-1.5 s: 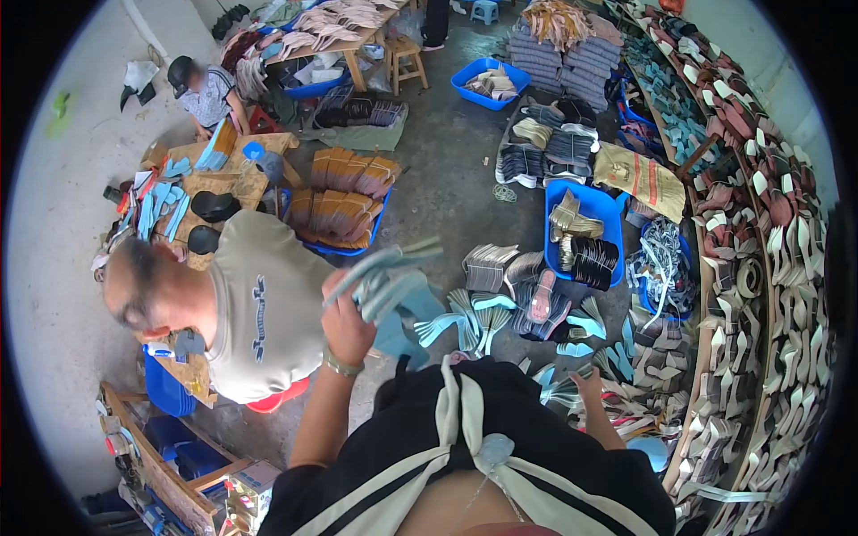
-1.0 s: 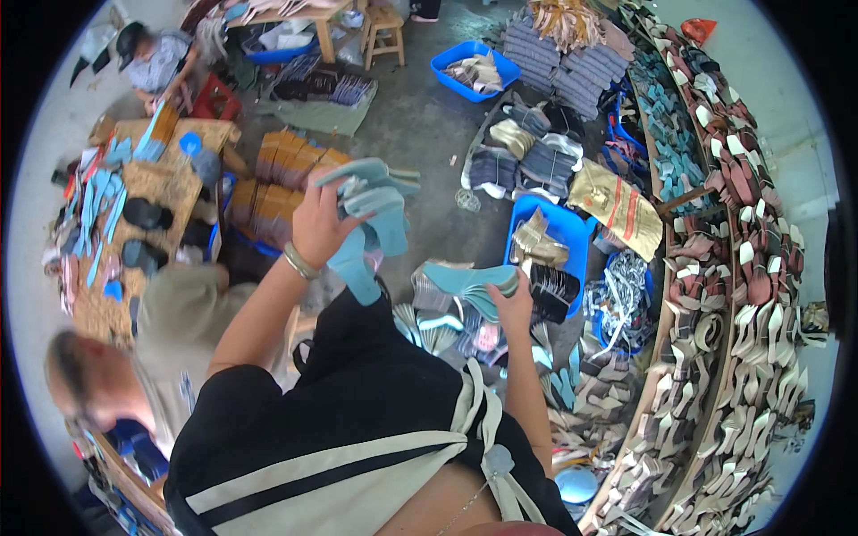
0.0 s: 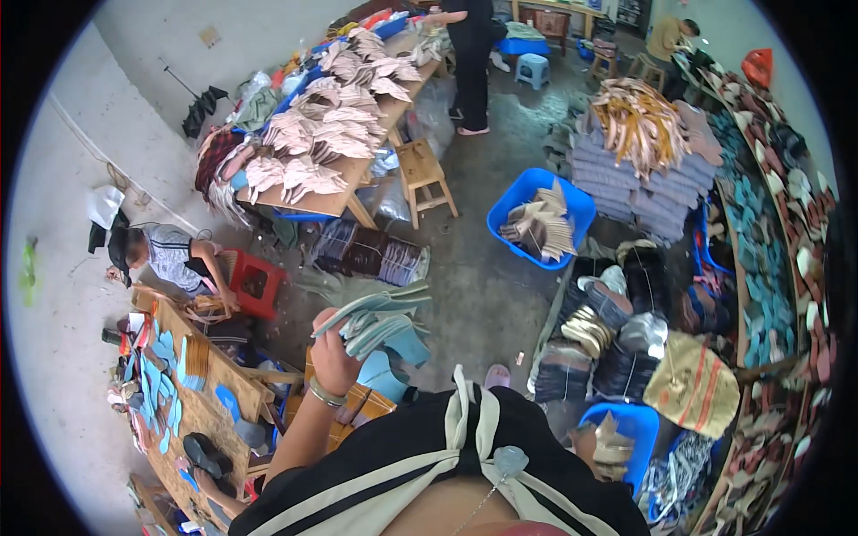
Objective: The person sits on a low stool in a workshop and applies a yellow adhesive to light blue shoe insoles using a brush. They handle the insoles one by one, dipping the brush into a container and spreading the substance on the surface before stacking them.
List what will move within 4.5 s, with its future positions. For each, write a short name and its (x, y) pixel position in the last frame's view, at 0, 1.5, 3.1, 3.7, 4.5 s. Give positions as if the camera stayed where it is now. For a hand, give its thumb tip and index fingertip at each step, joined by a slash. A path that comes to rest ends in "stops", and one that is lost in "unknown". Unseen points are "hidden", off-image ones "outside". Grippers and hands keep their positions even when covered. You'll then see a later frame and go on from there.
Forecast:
large bundle of light blue insoles: (381, 332) (465, 87) (557, 28) (527, 26) (520, 24)
small stack of light blue insoles: hidden (548, 144) (581, 56) (580, 45) (545, 23)
left hand: (373, 336)/(347, 309) (459, 51)/(455, 36) (545, 11)/(543, 2) (529, 6)/(527, 0) (516, 3)/outside
right hand: (568, 432)/(588, 424) (550, 127)/(562, 123) (579, 45)/(589, 47) (584, 35)/(589, 38) (547, 16)/(549, 17)

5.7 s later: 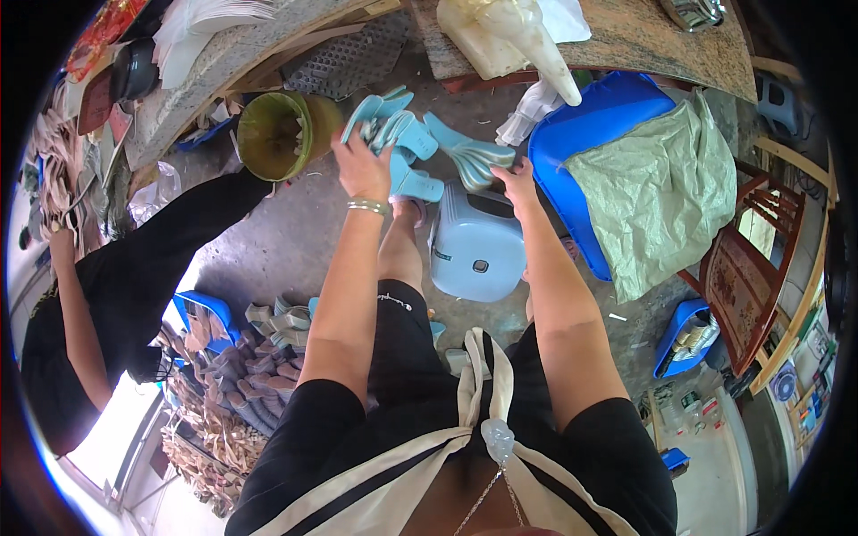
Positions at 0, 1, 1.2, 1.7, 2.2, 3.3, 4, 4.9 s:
large bundle of light blue insoles: (391, 134) (401, 93) stops
left hand: (393, 142)/(357, 122) (375, 416)/(379, 410) (392, 379)/(395, 371) (462, 254)/(465, 246) (486, 281)/(490, 278) (490, 305)/(492, 298) (481, 295)/(484, 287) (477, 197)/(480, 183)
right hand: (495, 168)/(524, 157) (548, 432)/(538, 427) (494, 303)/(493, 278) (490, 268)/(492, 246) (579, 296)/(584, 281) (540, 276)/(537, 277) (532, 271)/(531, 269) (612, 337)/(615, 335)

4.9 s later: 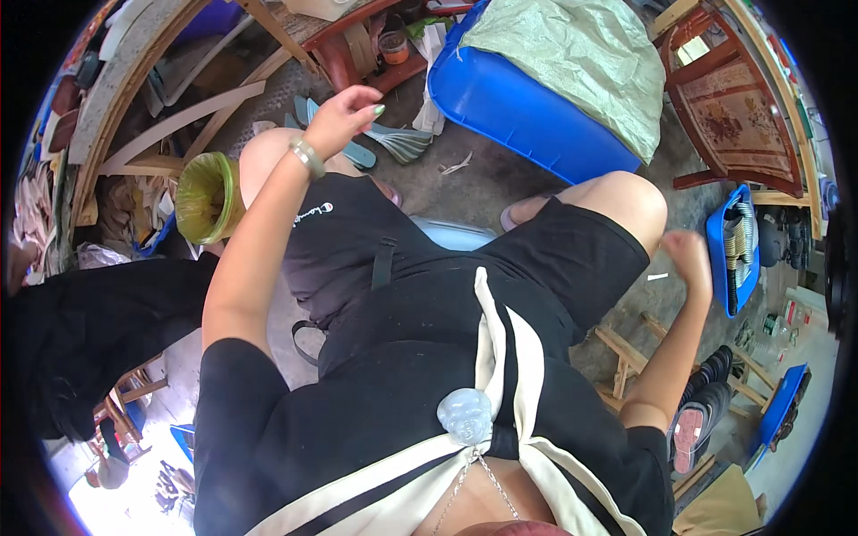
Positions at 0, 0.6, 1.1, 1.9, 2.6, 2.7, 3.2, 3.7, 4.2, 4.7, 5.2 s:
large blue plastic tub: (534, 100) (528, 100) (537, 104) (528, 120) (515, 129) (512, 121) (526, 111) (544, 110) (551, 103) (528, 103) (534, 102)
pale green woven sack: (576, 60) (575, 51) (565, 62) (550, 76) (543, 88) (543, 83) (556, 62) (553, 54) (581, 50) (556, 65) (568, 68)
left hand: (377, 109)/(378, 100) (469, 71)/(428, 59) (568, 47)/(563, 12) (475, 51)/(446, 29) (419, 54)/(382, 31) (370, 62)/(334, 48) (451, 91)/(431, 66) (532, 206)/(532, 176) (534, 204)/(536, 175) (491, 156)/(491, 131) (481, 94)/(485, 66)
right hand: (666, 242)/(667, 242) (578, 110)/(569, 101) (591, 14)/outside (636, 112)/(639, 119) (629, 112)/(638, 131) (628, 107)/(639, 126) (624, 98)/(643, 117) (620, 101)/(640, 114) (642, 116)/(661, 121) (624, 125)/(642, 128) (626, 132)/(631, 142)

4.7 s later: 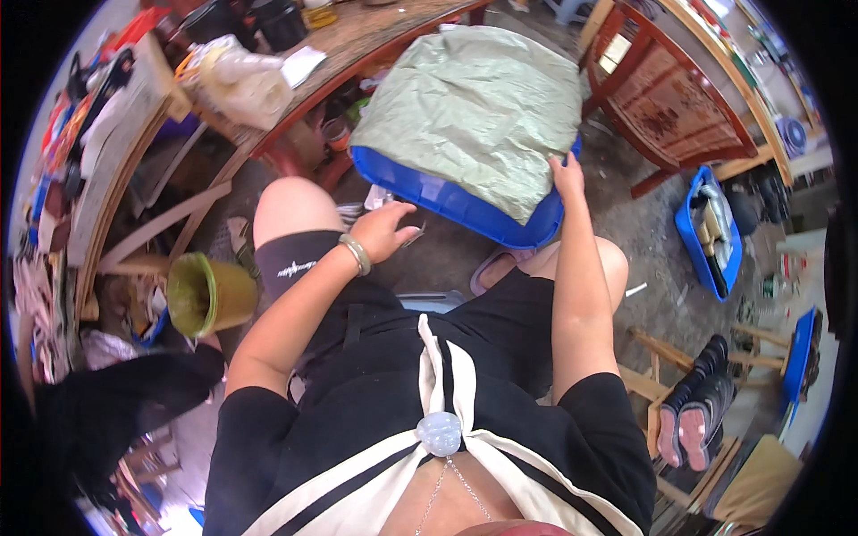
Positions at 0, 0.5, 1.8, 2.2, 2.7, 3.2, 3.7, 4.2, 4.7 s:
light blue plastic stool: (429, 303) (429, 303) (425, 302) (411, 283) (407, 286) (406, 280) (400, 252) (346, 200) (346, 200)
left hand: (415, 231)/(412, 207) (402, 172)/(402, 143) (325, 320)/(324, 321) (334, 300)/(334, 302) (333, 313)/(332, 313) (336, 301)/(336, 302) (343, 282)/(343, 283) (287, 232)/(289, 227) (305, 173)/(297, 151)
right hand: (549, 157)/(570, 152) (551, 164)/(559, 171) (410, 303)/(415, 305) (442, 342)/(447, 350) (428, 335)/(437, 347) (400, 328)/(399, 335) (445, 323)/(444, 330) (405, 246)/(404, 244) (354, 105)/(358, 107)

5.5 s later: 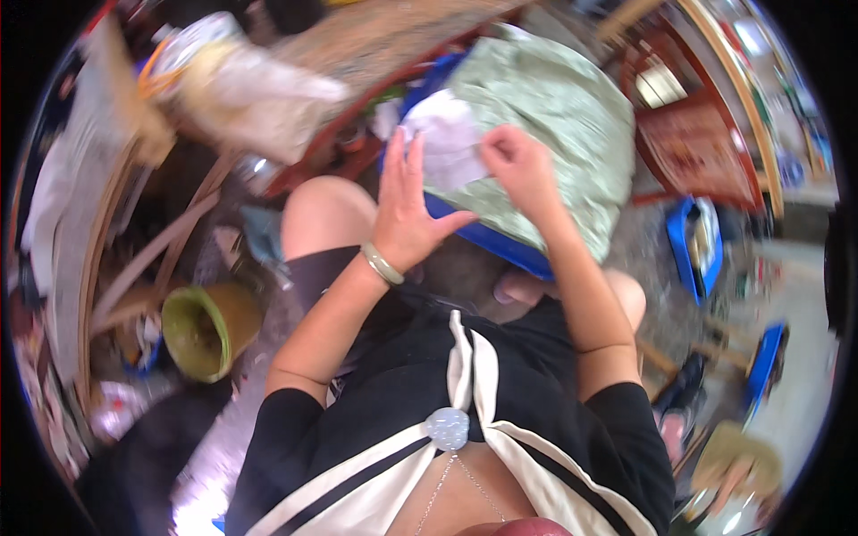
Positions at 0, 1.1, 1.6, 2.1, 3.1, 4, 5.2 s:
white paper note with red letterhead: (444, 139) (494, 184) (490, 179) (491, 167) (488, 204) (523, 202) (549, 160)
left hand: (470, 216)/(416, 134) (456, 172)/(458, 160) (457, 173)/(457, 160) (462, 171)/(488, 169) (465, 190)/(460, 179) (518, 164)/(511, 171) (500, 117)/(498, 117)
right hand: (482, 149)/(485, 147) (502, 199)/(524, 178) (499, 199)/(523, 178) (478, 204)/(506, 169) (534, 195)/(530, 197) (593, 180)/(582, 172) (601, 174)/(597, 172)

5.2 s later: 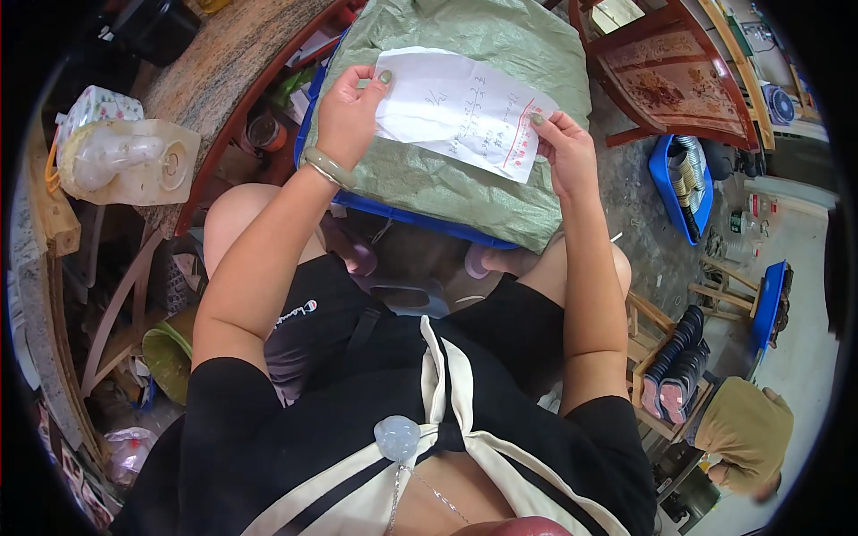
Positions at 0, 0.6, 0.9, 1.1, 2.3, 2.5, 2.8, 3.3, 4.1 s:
white paper note with red letterhead: (459, 114) (461, 138) (454, 128) (447, 122) (437, 117) stops
left hand: (387, 77)/(387, 77) (437, 121)/(440, 118) (421, 109)/(434, 114) (415, 107)/(424, 111) (404, 105)/(411, 109) (403, 104)/(411, 108) (403, 103)/(411, 107) (405, 111)/(409, 106) (402, 110)/(405, 101)
right hand: (539, 118)/(533, 116) (546, 101)/(525, 90) (482, 134)/(474, 127) (487, 127)/(478, 127) (481, 137)/(473, 131) stops

